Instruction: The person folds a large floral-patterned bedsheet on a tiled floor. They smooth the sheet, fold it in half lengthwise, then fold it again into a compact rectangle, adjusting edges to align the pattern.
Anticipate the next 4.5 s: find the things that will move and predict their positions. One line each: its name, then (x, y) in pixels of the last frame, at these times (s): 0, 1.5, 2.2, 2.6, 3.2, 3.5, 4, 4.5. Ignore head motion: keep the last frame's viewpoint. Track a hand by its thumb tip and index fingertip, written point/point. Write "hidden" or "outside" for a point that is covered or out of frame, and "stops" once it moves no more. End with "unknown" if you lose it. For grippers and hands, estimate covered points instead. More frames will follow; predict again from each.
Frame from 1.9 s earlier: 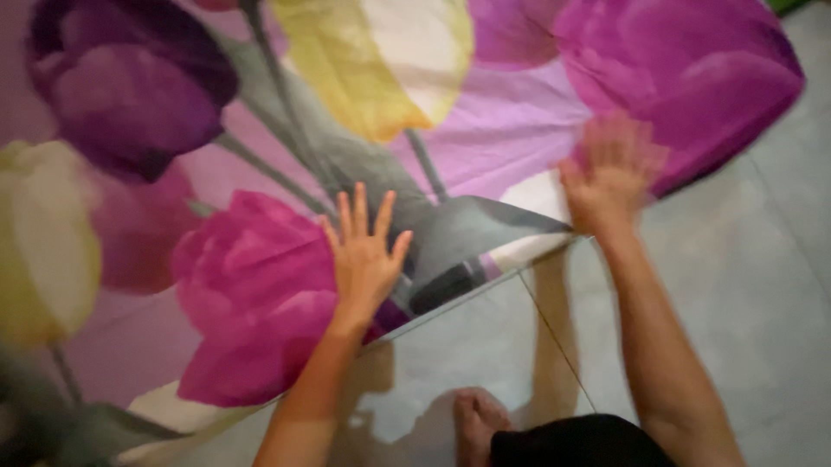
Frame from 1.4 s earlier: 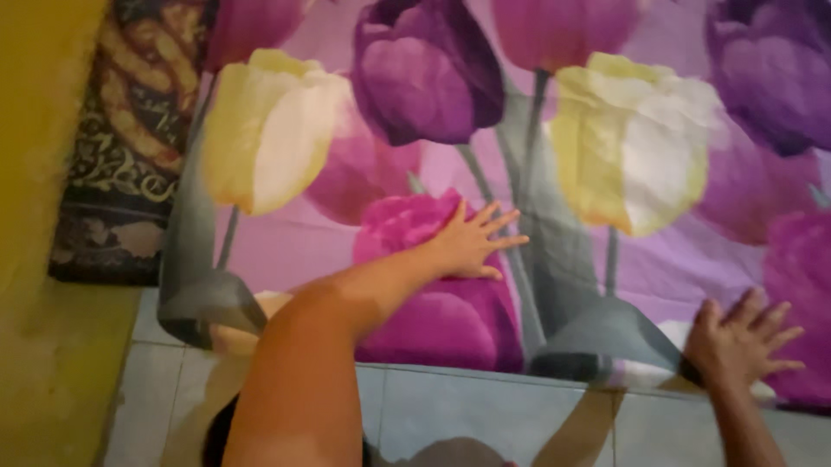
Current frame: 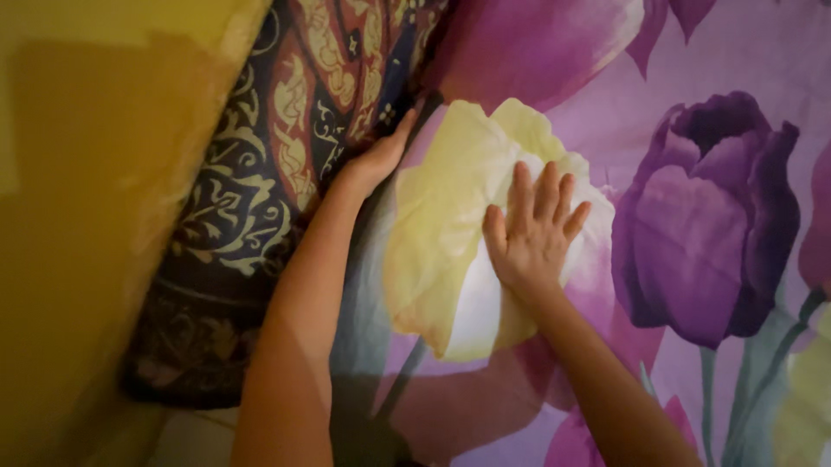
purple tulip-print bedsheet: (597, 233) (672, 367) (696, 380) (752, 352) outside outside outside outside
left hand: (411, 113)/(398, 129) (470, 180)/(462, 147) (578, 257)/(577, 223) (711, 249)/(722, 201) (644, 309)/(649, 271) (562, 360)/(549, 337) outside outside
right hand: (492, 211)/(524, 168) (381, 394)/(386, 348) (746, 446)/(790, 449) (763, 274)/(810, 253) outside outside outside outside

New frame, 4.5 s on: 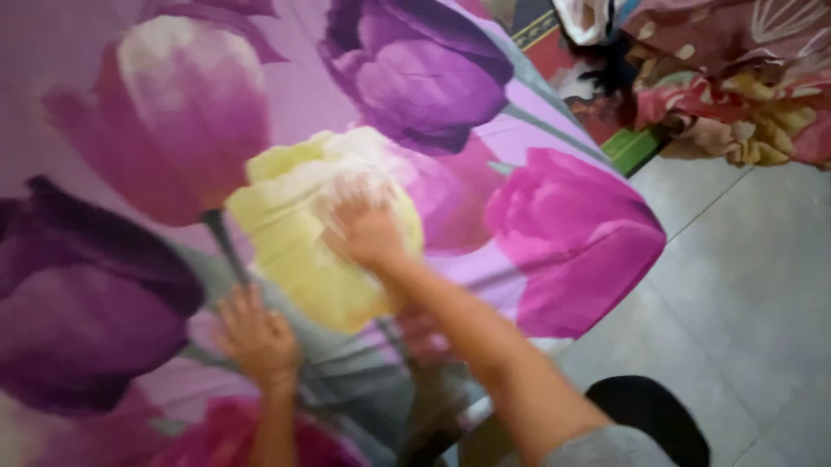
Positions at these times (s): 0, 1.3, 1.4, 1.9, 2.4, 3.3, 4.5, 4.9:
purple tulip-print bedsheet: (286, 214) (451, 303) (457, 304) (460, 313) (465, 311) (476, 320) (487, 321) (494, 291)
left hand: (272, 314)/(253, 288) (553, 317)/(526, 290) (548, 320)/(515, 300) (556, 347)/(538, 343) (535, 347)/(529, 330) (530, 335)/(532, 322) (539, 322)/(544, 307) (578, 266)/(585, 250)
right hand: (332, 240)/(329, 201) (563, 290)/(541, 264) (564, 272)/(548, 243) (616, 261)/(612, 254) (640, 229)/(628, 233) (600, 224)/(588, 229) (571, 257)/(559, 259) (644, 203)/(632, 203)

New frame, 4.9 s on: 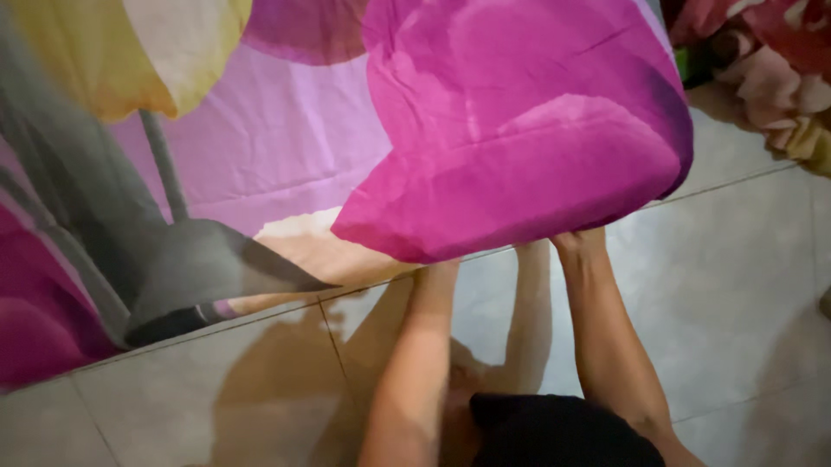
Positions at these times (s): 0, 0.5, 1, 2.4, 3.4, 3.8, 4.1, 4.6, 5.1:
purple tulip-print bedsheet: (318, 149) (336, 136) (289, 138) (141, 219) (92, 207) (4, 212) outside outside outside
left hand: (430, 179)/(452, 167) (429, 177)/(453, 167) (441, 256)/(462, 257) (143, 275)/(86, 255) outside (29, 362)/outside outside outside outside
right hand: (565, 162)/(555, 156) (580, 142)/(571, 135) (599, 136)/(592, 128) (301, 226)/(302, 169) (310, 213)/(332, 148) (188, 209)/(186, 144) outside (60, 424)/(7, 422) (87, 404)/(45, 388)

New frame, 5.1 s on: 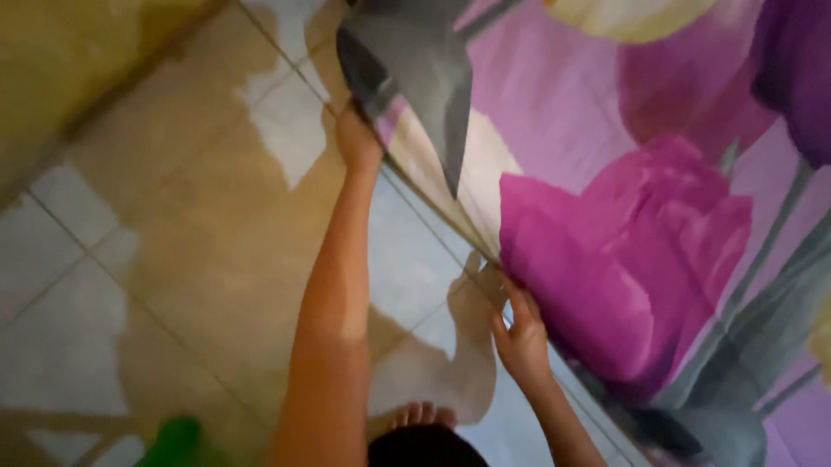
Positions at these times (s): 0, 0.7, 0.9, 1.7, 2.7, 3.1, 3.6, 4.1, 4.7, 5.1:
purple tulip-print bedsheet: (630, 188) (623, 197) (630, 198) (649, 215) (638, 239) (632, 256) (626, 238) (633, 213) (593, 171) (520, 147)
left hand: (363, 100)/(351, 89) (341, 91)/(341, 92) (338, 92)/(338, 87) (336, 85)/(330, 70) (379, 146)/(372, 133) (377, 127)/(366, 118) (341, 110)/(334, 89) (344, 84)/(337, 75) (354, 112)/(346, 95) (325, 91)/(345, 74)
right hand: (495, 311)/(505, 276) (535, 300)/(578, 265) (530, 302)/(575, 264) (530, 304)/(576, 267) (487, 322)/(515, 288) (519, 358)/(528, 330) (495, 311)/(493, 289) (482, 239)/(495, 202) (400, 164)/(393, 125) (343, 115)/(336, 108)

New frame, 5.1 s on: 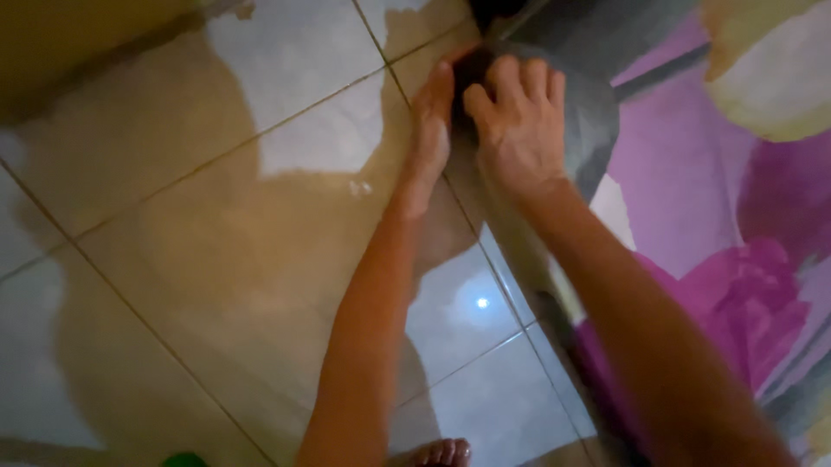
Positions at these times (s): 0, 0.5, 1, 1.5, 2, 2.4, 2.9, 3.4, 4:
purple tulip-print bedsheet: (682, 195) (735, 199) (758, 253) (762, 276) (757, 280) (746, 275) (746, 268) (740, 266) (721, 249)
left hand: (446, 64)/(471, 48) (465, 97)/(467, 85) (447, 87)/(448, 83) (491, 142)/(486, 115) (511, 161)/(518, 156) (503, 159)/(499, 136) (507, 128)/(504, 128) (515, 94)/(486, 71) (460, 66)/(440, 50)
right hand: (478, 107)/(474, 97) (479, 84)/(484, 78) (492, 238)/(481, 196) (535, 303)/(545, 268) (601, 354)/(610, 327) (589, 348)/(600, 317) (570, 343)/(583, 310) (512, 253)/(551, 209) (516, 298)/(535, 267)

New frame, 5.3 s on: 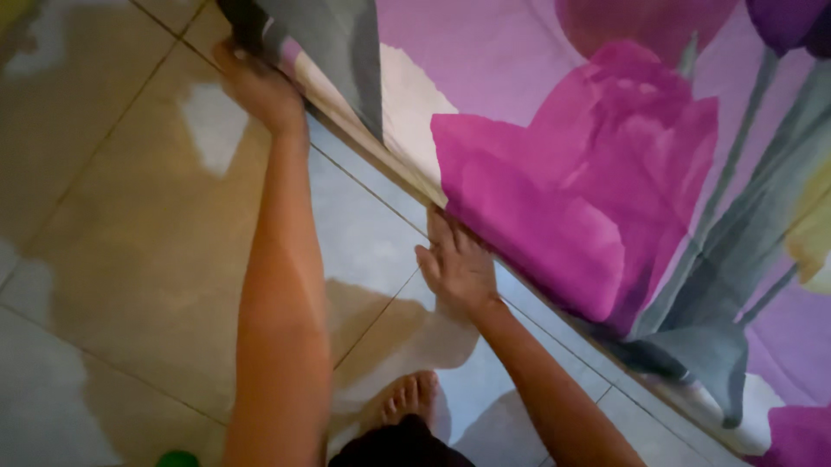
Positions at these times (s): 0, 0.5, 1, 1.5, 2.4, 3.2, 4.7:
purple tulip-print bedsheet: (584, 162) (583, 175) (572, 165) (558, 180) (652, 212) (676, 320) (747, 321)
left hand: (252, 53)/(231, 36) (371, 160)/(369, 150) (364, 133)/(361, 131) (295, 91)/(278, 68) (454, 215)/(450, 191) (612, 427)/(657, 411) (588, 426)/(581, 383)
right hand: (424, 253)/(439, 209) (533, 314)/(532, 284) (483, 275)/(509, 245) (493, 299)/(502, 280) (691, 408)/(675, 362) (639, 450)/(654, 423) outside

